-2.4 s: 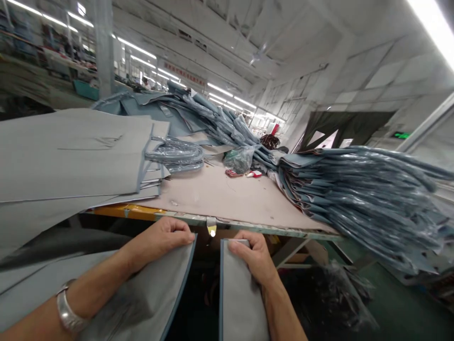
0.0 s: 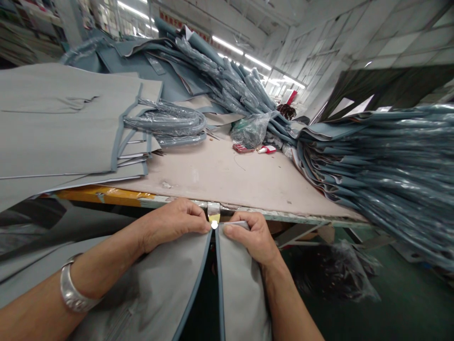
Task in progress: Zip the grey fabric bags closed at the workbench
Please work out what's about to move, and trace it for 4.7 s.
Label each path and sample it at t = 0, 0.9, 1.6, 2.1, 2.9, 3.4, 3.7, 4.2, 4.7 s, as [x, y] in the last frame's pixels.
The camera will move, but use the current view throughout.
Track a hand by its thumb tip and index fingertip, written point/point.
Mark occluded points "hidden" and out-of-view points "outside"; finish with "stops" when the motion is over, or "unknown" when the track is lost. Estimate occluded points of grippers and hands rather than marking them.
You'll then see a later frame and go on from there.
grey fabric bag with blue zipper: [188, 282] [195, 278] [193, 277] [198, 271] [200, 264] [196, 269] [196, 270] [196, 269] [197, 266]

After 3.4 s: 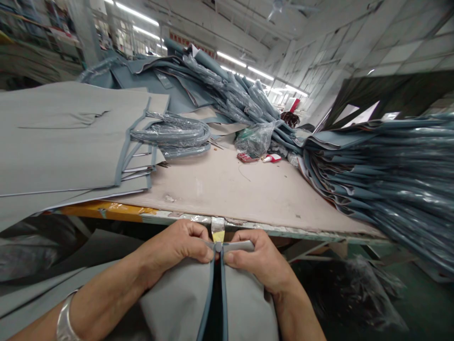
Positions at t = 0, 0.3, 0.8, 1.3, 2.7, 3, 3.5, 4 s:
left hand: [216, 257]/[206, 255] [213, 258]/[203, 256] [214, 256]/[202, 254] [216, 252]/[207, 252] [221, 247]/[206, 249] [218, 248]/[206, 249] [218, 240]/[207, 244] [221, 228]/[210, 238]
right hand: [226, 259]/[234, 260] [225, 258]/[234, 259] [224, 256]/[232, 257] [224, 252]/[230, 254] [223, 247]/[229, 249] [224, 248]/[231, 255] [224, 243]/[231, 248] [231, 235]/[236, 244]

